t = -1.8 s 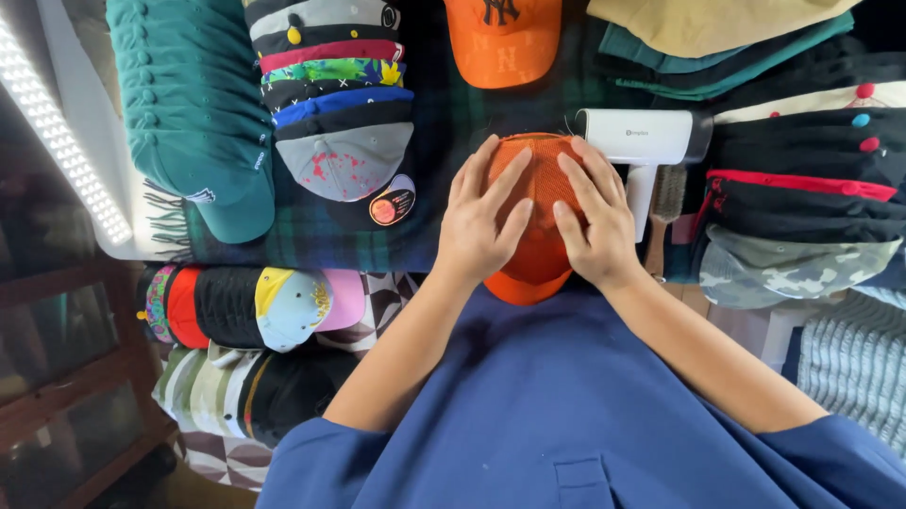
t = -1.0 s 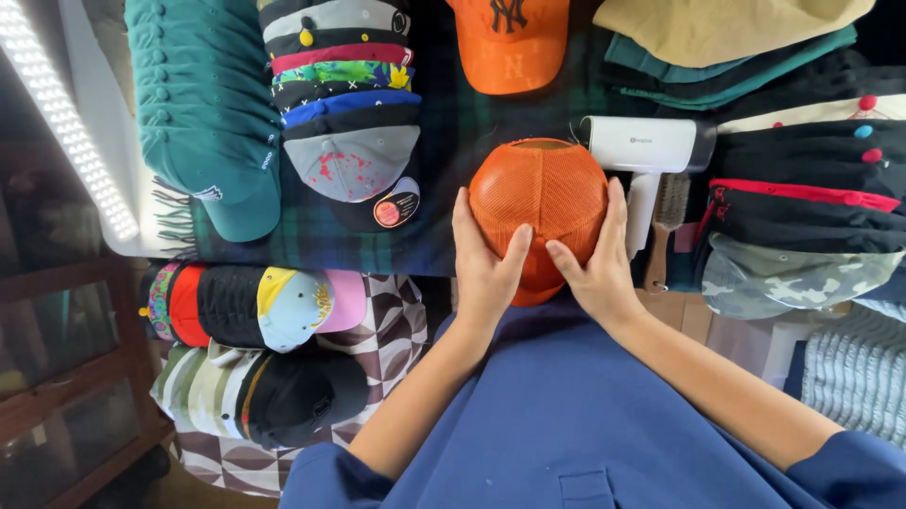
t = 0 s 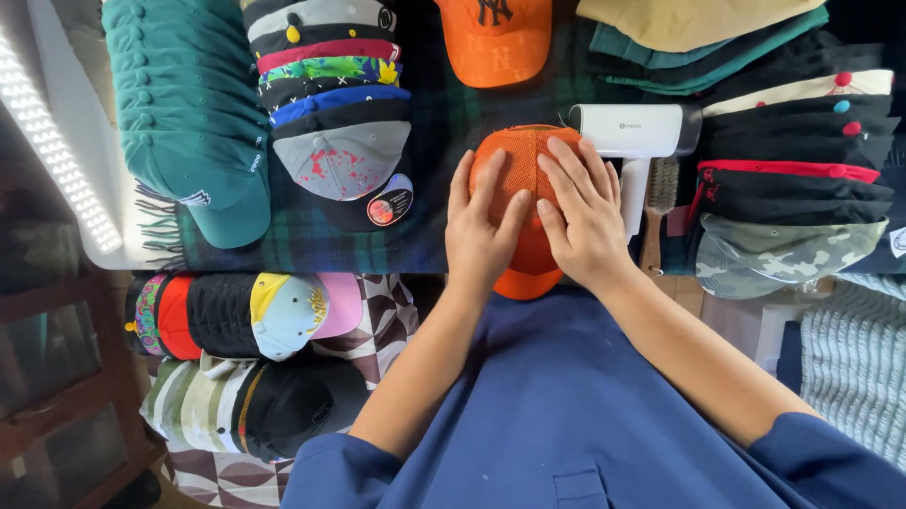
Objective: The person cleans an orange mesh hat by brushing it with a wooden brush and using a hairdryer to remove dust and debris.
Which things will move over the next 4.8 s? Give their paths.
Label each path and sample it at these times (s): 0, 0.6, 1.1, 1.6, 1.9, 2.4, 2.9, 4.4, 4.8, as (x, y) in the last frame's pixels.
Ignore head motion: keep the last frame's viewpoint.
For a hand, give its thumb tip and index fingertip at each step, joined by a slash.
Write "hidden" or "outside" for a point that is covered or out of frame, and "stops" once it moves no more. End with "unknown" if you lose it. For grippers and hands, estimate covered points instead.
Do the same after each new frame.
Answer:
orange mesh cap: (527, 206) (537, 207) (533, 210) (536, 212) (534, 213) (531, 212) (502, 213) (540, 210) (540, 207)
wooden brush: (657, 212) (657, 212) (657, 212) (657, 212) (657, 212) (657, 212) (657, 212) (625, 219) (616, 264)
left hand: (525, 196)/(499, 153) (544, 168)/(551, 135) (566, 139)/(563, 127) (558, 121)/(549, 132) (552, 114)/(538, 124) (528, 122)/(529, 137) (463, 131)/(453, 133) (504, 276)/(459, 212) (485, 287)/(446, 222)
right hand: (541, 201)/(542, 159) (533, 213)/(577, 145) (510, 253)/(586, 165) (515, 266)/(581, 169) (513, 268)/(578, 171) (536, 265)/(584, 179) (674, 251)/(687, 216) (613, 241)/(640, 210) (626, 302)/(635, 262)

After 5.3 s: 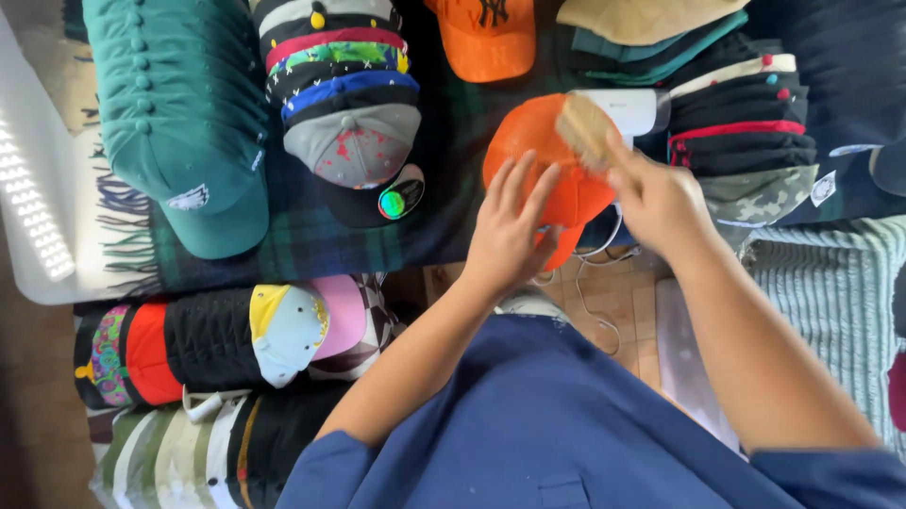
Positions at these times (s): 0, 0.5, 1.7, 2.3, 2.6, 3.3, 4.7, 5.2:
wooden brush: (600, 147) (581, 146) (618, 141) (613, 145) (644, 203) (620, 233) (602, 304) (580, 217)
left hand: (557, 225)/(558, 165) (546, 230)/(544, 168) (561, 200)/(555, 163) (558, 200)/(555, 162) (558, 199)/(557, 163) (580, 209)/(551, 162) (570, 232)/(547, 168) (569, 232)/(549, 166)
right hand: (619, 179)/(612, 140) (598, 180)/(591, 141) (637, 170)/(621, 144) (628, 173)/(622, 145) (657, 239)/(655, 206) (629, 265)/(628, 234) (596, 341)/(612, 312) (588, 255)/(588, 229)

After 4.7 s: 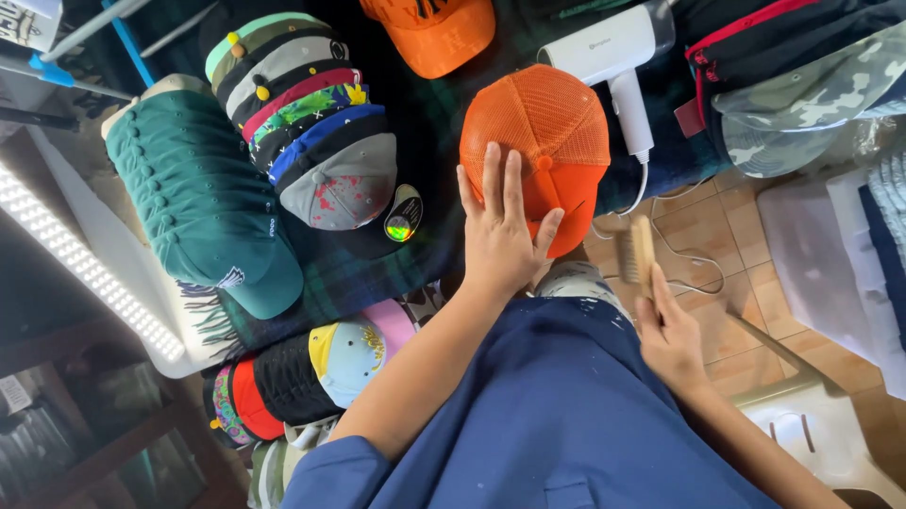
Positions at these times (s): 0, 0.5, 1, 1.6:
wooden brush: (641, 266) (575, 189) (617, 124) (541, 117)
left hand: (563, 212)/(514, 154) (564, 212)/(515, 151) (561, 213)/(511, 153) (539, 223)/(495, 168)
right hand: (646, 307)/(659, 270) (600, 225)/(589, 199) (637, 161)/(630, 131) (581, 145)/(555, 116)

